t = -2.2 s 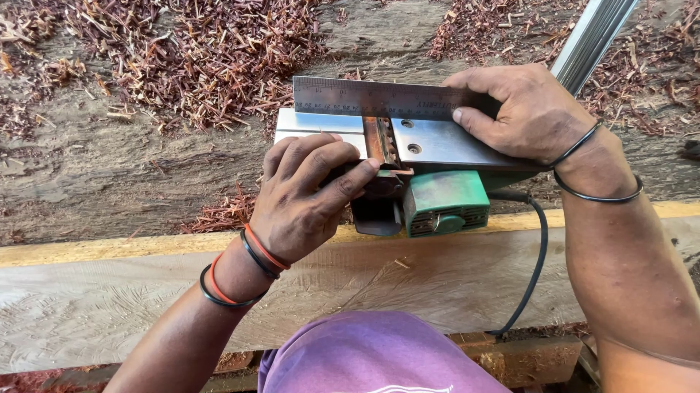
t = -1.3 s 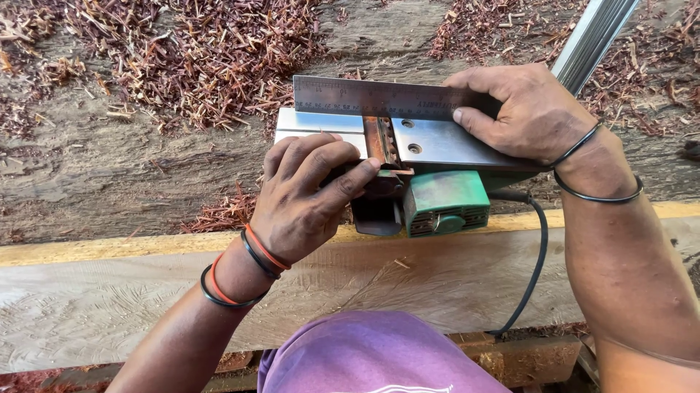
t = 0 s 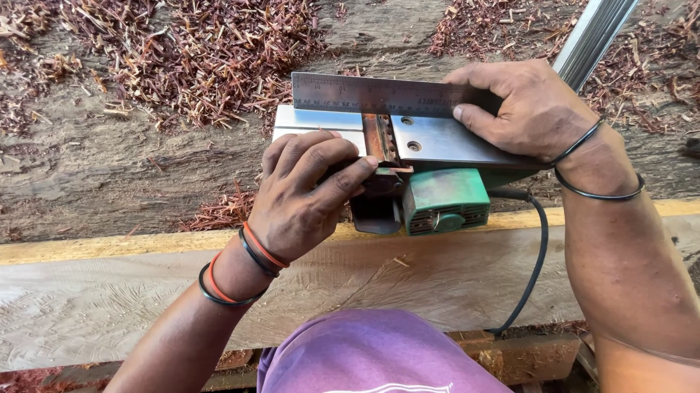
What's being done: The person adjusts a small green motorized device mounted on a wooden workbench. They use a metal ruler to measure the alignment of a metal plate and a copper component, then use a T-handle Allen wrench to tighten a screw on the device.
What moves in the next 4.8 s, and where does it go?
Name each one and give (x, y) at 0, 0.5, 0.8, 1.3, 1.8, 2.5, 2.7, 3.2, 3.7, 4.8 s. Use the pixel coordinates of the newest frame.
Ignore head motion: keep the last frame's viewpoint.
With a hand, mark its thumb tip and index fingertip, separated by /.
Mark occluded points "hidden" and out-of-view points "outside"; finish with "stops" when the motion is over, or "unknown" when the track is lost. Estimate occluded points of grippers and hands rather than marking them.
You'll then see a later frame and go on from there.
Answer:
metal try square ruler: (407, 97) (406, 97) (407, 97) (406, 97) (406, 98) (406, 96) (405, 95) (403, 86) (388, 88) (396, 91)
left hand: (344, 191)/(374, 161) (344, 189)/(374, 159) (341, 190)/(376, 159) (342, 190)/(374, 159) (344, 187)/(374, 161) (350, 187)/(371, 162) (349, 186)/(375, 159) (350, 177)/(370, 157) (344, 176)/(371, 153) (350, 180)/(368, 154)
right hand: (454, 112)/(441, 88) (453, 112)/(443, 84) (455, 113)/(443, 87) (454, 113)/(443, 84) (455, 113)/(437, 86) (453, 113)/(443, 86) (453, 112)/(443, 84) (455, 103)/(458, 79) (454, 110)/(458, 96) (449, 109)/(440, 82)

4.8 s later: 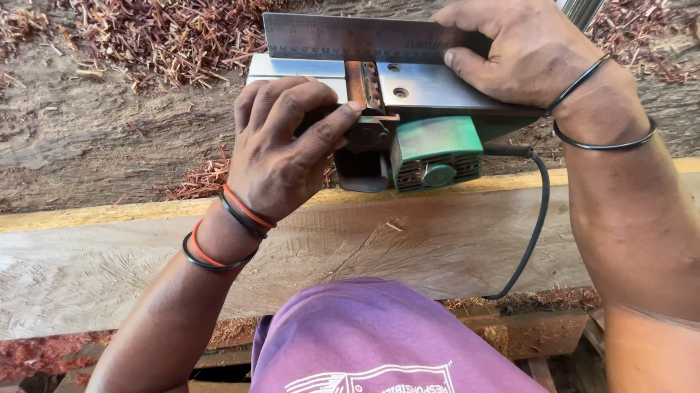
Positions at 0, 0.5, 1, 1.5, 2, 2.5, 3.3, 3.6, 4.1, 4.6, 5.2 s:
metal try square ruler: (392, 40) (394, 47) (397, 42) (404, 53) (402, 71) stops
right hand: (449, 60)/(440, 29) (446, 62)/(430, 32) (450, 59)/(433, 27) (470, 73)/(454, 35) (466, 89)/(444, 51) (463, 89)/(439, 51) (465, 89)/(443, 47) (466, 88)/(443, 48) (466, 89)/(444, 48) (468, 86)/(445, 45) (467, 82)/(445, 46)

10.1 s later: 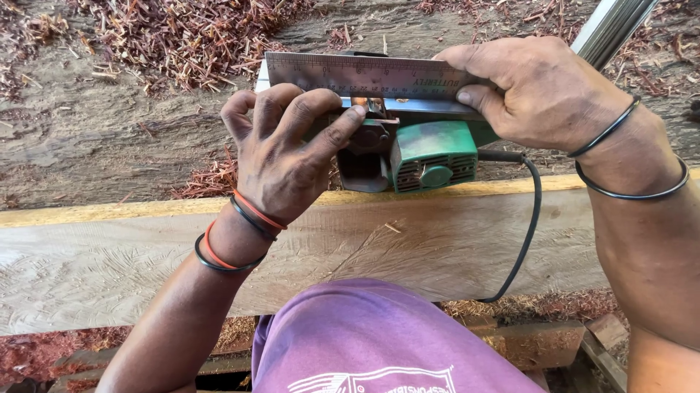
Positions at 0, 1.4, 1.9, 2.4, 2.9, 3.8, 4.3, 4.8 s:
left hand: (324, 139)/(357, 115) (321, 138)/(357, 116) (325, 144)/(360, 119) (336, 141)/(360, 113) (334, 142)/(355, 119) (336, 141)/(358, 119) (337, 145)/(361, 119) (330, 138)/(358, 117)

